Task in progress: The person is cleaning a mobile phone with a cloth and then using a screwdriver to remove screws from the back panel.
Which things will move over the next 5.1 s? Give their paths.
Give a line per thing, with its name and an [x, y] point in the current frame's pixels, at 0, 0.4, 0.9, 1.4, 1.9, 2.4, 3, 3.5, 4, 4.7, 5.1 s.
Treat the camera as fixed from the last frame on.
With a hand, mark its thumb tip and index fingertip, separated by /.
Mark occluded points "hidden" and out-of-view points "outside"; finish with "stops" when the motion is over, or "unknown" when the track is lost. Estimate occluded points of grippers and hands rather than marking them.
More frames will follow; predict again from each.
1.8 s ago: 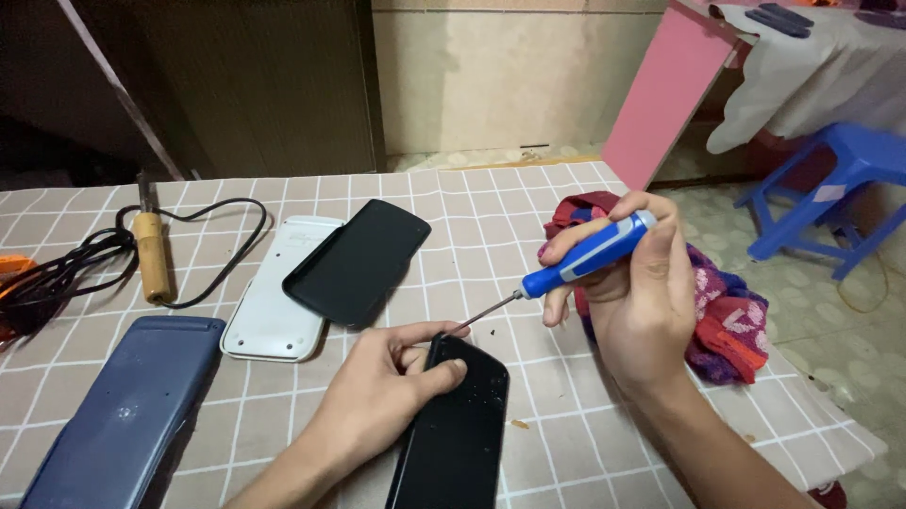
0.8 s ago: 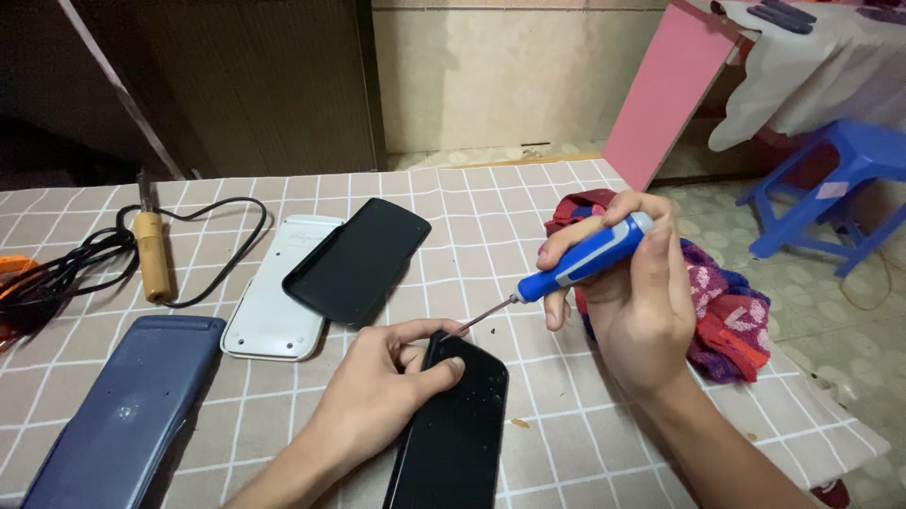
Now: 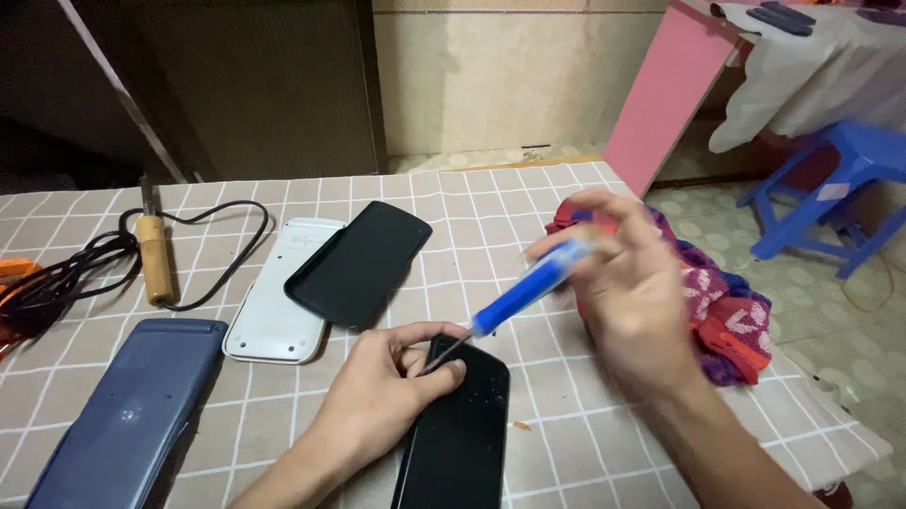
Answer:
blue and grey screwdriver: [507, 305] [563, 266] [544, 269] [541, 269] [536, 271] [582, 302] [541, 274] [469, 331] [457, 336] [475, 340] [478, 339]
black phone-like device: [459, 430] [458, 427] [441, 425] [441, 425] [440, 425] [450, 426] [452, 430] [455, 413] [456, 409] [463, 402] [462, 403]
left hand: [463, 363]/[467, 337] [462, 363]/[472, 339] [447, 356]/[457, 320] [447, 356]/[460, 327] [447, 354]/[459, 330] [453, 354]/[460, 327] [455, 357]/[452, 325] [460, 357]/[450, 329] [456, 359]/[451, 337] [461, 364]/[455, 334] [460, 360]/[461, 332]
right hand: [570, 260]/[566, 220] [651, 204]/[627, 195] [641, 218]/[620, 207] [638, 220]/[613, 211] [544, 251]/[540, 241] [556, 248]/[564, 233] [487, 287]/[495, 287] [467, 341]/[459, 340] [461, 335]/[462, 335] [466, 352]/[454, 328] [477, 341]/[447, 333]

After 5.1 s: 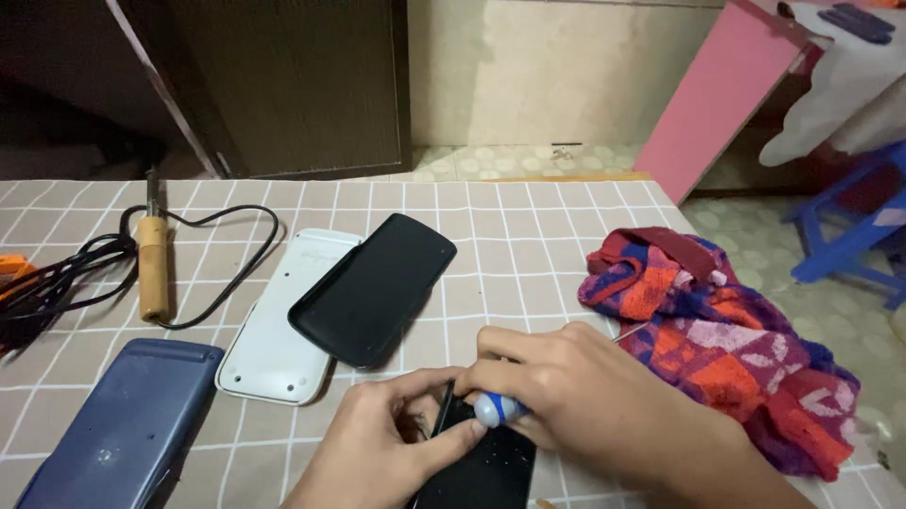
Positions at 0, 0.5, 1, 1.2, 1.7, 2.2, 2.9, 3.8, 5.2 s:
blue and grey screwdriver: [504, 409] [488, 400] [562, 323] [665, 307] [603, 342] [592, 338] [599, 346] [597, 354] [593, 384]
black phone-like device: [478, 472] [469, 490] [477, 481] [476, 485] [471, 485] [474, 474] [477, 478] stops
left hand: [480, 422]/[483, 384] [481, 426]/[475, 416] [479, 420]/[485, 377] [491, 433]/[491, 382] [483, 440]/[493, 391] stops
right hand: [502, 408]/[468, 399] [502, 405]/[467, 384] [514, 343]/[516, 309] [735, 290]/[649, 301] [721, 244]/[662, 331] [707, 246]/[662, 327] [716, 256]/[674, 338] [721, 274]/[674, 348] [701, 304]/[616, 397]

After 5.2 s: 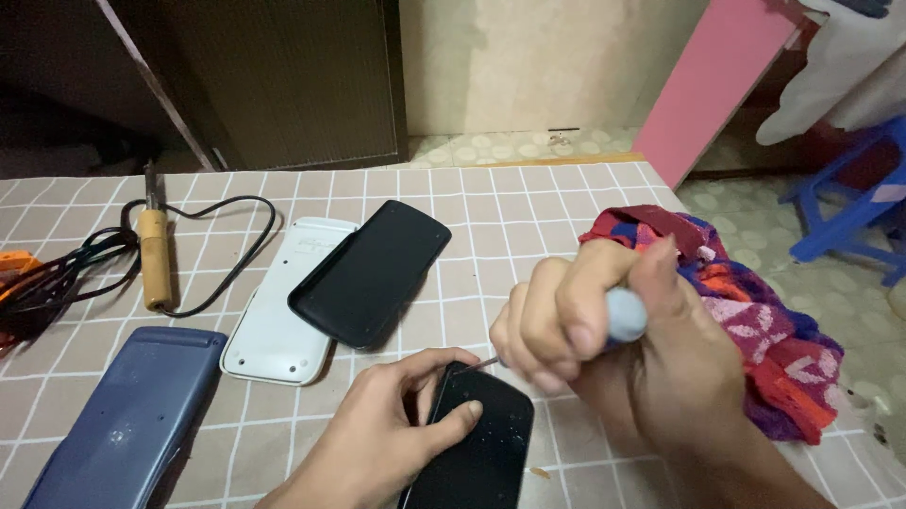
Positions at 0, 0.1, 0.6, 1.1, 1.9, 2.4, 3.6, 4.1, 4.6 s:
blue and grey screwdriver: [563, 336] [565, 338] [552, 300] [562, 296] [542, 287] [543, 298] [552, 297] [549, 304] [544, 306]
right hand: [658, 257]/[586, 349] [711, 250]/[608, 354] [658, 213]/[620, 267] [682, 199]/[627, 247] [646, 213]/[581, 206] [636, 237]/[581, 221] [629, 238]/[581, 243] [640, 240]/[581, 250] [626, 258]/[556, 221]

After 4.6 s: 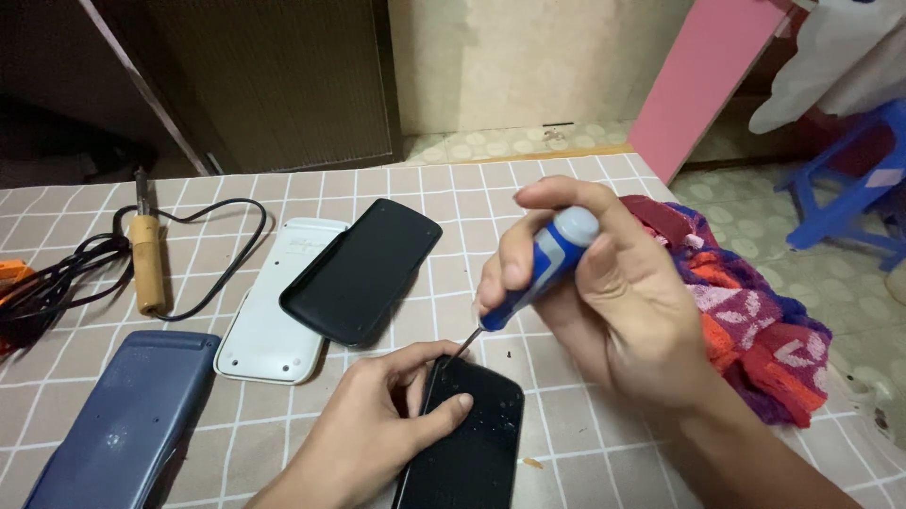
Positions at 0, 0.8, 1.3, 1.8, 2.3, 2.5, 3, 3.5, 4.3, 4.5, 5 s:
blue and grey screwdriver: [518, 296] [534, 304] [523, 284] [517, 283] [503, 349] [434, 361] hidden hidden hidden hidden hidden
black phone-like device: [463, 447] [462, 449] [461, 448] [462, 449] [459, 449] [453, 451] [459, 447] [453, 447] [442, 449] stops
left hand: [469, 400]/[472, 357] [469, 401]/[475, 357] [469, 403]/[474, 359] [470, 401]/[476, 359] [467, 402]/[474, 360] [468, 400]/[412, 407] [467, 402]/[473, 363] [464, 398]/[438, 305] [459, 404]/[453, 398] [459, 405]/[440, 404] [460, 403]/[472, 363]
right hand: [595, 245]/[529, 212] [637, 254]/[570, 292] [610, 212]/[552, 225] [571, 228]/[554, 182] [506, 261]/[466, 243] [438, 311]/[408, 305] [457, 298]/[426, 295] [449, 373]/[444, 356] [436, 379]/[441, 370] [433, 380]/[442, 372] [449, 379]/[443, 365]

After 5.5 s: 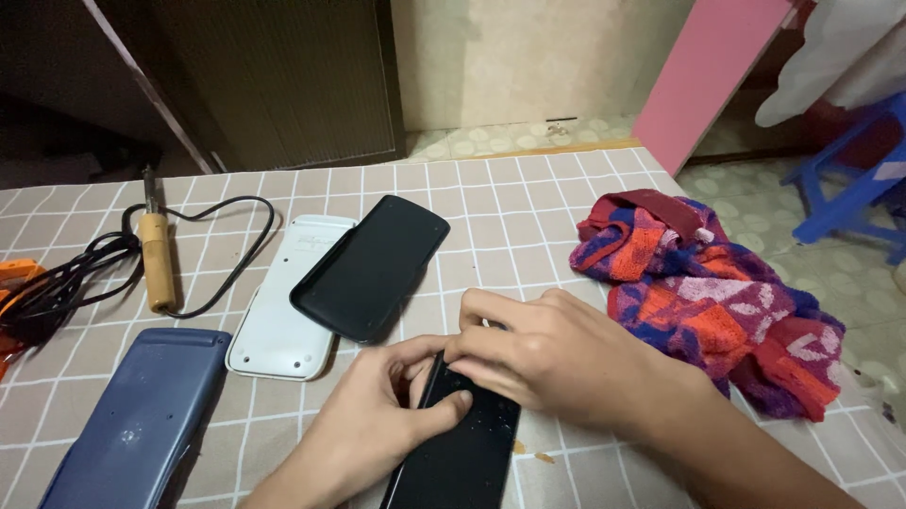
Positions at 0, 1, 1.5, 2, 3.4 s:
blue and grey screwdriver: hidden hidden [548, 306] [564, 293] hidden
left hand: [473, 398]/[482, 361] [474, 398]/[465, 392] [474, 397]/[485, 352] stops
right hand: [459, 368]/[461, 356] [456, 357]/[462, 349] [517, 317]/[520, 329] [520, 329]/[521, 325] [542, 217]/[557, 230]

